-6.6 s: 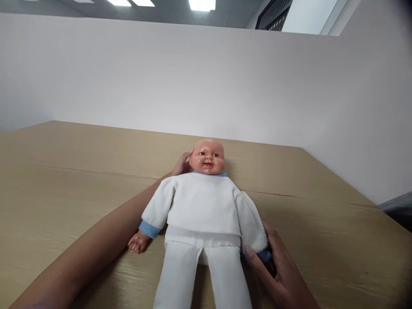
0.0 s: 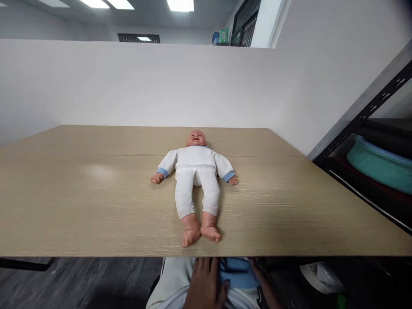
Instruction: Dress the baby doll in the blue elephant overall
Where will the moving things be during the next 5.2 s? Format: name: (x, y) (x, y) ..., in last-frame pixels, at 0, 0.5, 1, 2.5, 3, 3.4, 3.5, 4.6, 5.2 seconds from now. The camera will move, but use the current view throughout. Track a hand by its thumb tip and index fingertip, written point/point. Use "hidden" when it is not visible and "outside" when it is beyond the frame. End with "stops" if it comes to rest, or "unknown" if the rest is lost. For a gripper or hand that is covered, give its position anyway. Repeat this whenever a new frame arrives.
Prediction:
blue elephant overall: (237, 275) (232, 255) (219, 205) (206, 158) (204, 157) (203, 160) (203, 163) (205, 152) (206, 191)

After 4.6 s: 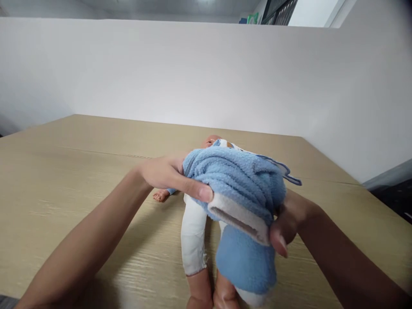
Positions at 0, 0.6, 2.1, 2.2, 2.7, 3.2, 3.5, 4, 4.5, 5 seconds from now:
blue elephant overall: (239, 202) (232, 264) (209, 271) (207, 270) (207, 271) (212, 245) (212, 238) (222, 245) (225, 244) (221, 233)
left hand: (207, 215)/(193, 202) (224, 290)/(218, 249) (190, 271)/(188, 249) (189, 270)/(189, 252) (190, 278)/(190, 256) (181, 231)/(185, 221) (180, 223)/(179, 208) (205, 229)/(206, 197) (226, 228)/(221, 217) (213, 241)/(215, 227)

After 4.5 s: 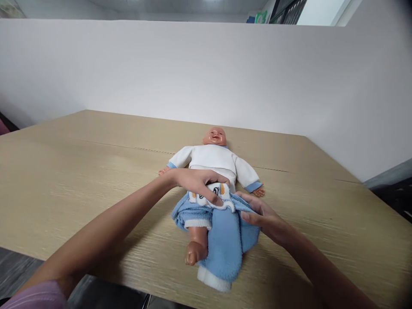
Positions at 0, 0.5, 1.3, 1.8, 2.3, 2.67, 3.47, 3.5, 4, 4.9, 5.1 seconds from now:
blue elephant overall: (222, 223) (219, 214) (226, 213) (228, 213) (225, 210) (223, 201) (226, 231) (226, 231) (223, 239) (220, 223) (222, 219)
left hand: (224, 208)/(220, 200) (211, 218)/(214, 209) (221, 206)/(223, 205) (221, 210)/(224, 215) (218, 212)/(227, 215) (220, 210)/(227, 211) (215, 232)/(227, 222) (214, 233)/(226, 221) (213, 248)/(228, 216) (213, 236)/(228, 212) (218, 234)/(231, 215)
right hand: (239, 215)/(225, 202) (233, 197)/(228, 196) (245, 207)/(235, 211) (250, 226)/(224, 210) (249, 220)/(229, 221) (235, 209)/(227, 199) (228, 239)/(230, 233) (228, 241)/(231, 234) (236, 267)/(240, 254) (233, 243)/(241, 227) (242, 232)/(246, 222)

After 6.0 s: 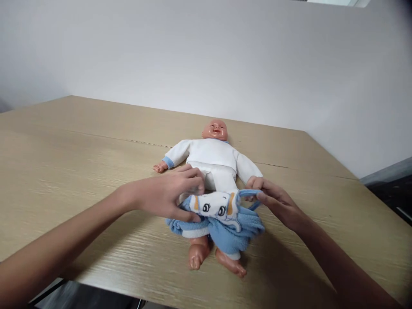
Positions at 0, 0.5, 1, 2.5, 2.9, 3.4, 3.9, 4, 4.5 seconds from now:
blue elephant overall: (218, 220) (210, 205) (211, 203) (208, 200) (205, 201) (205, 200) (204, 198) (203, 200) (205, 203)
left hand: (200, 223)/(203, 199) (197, 189)/(195, 187) (189, 186)/(200, 180) (190, 167)/(188, 171) (190, 167)/(186, 171) (196, 163)/(191, 168) (193, 160)/(197, 162) (188, 169)/(190, 170) (188, 167)/(190, 168)
right hand: (256, 194)/(254, 203) (237, 198)/(232, 193) (234, 184)/(228, 182) (233, 174)/(230, 176) (229, 181)/(228, 183) (223, 171)/(224, 174) (232, 167)/(227, 165) (232, 175)/(228, 172) (235, 178)/(230, 177)

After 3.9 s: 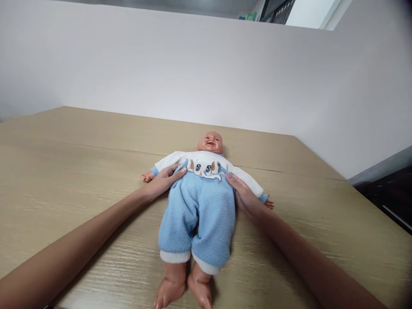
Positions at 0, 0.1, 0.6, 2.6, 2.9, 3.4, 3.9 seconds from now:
blue elephant overall: (200, 207) (198, 209) (200, 211) (205, 208) (205, 211) stops
left hand: (187, 169)/(191, 170) (182, 178)/(185, 179) (182, 176)/(184, 177) (180, 172)/(183, 172) (174, 173)/(176, 176) (178, 173)/(178, 178) (180, 172)/(179, 178)
right hand: (225, 174)/(221, 172) (226, 182)/(222, 179) (229, 185)/(224, 184) (233, 184)/(233, 190) (237, 185)/(235, 184) (241, 188)/(236, 185) (241, 189)/(237, 187)

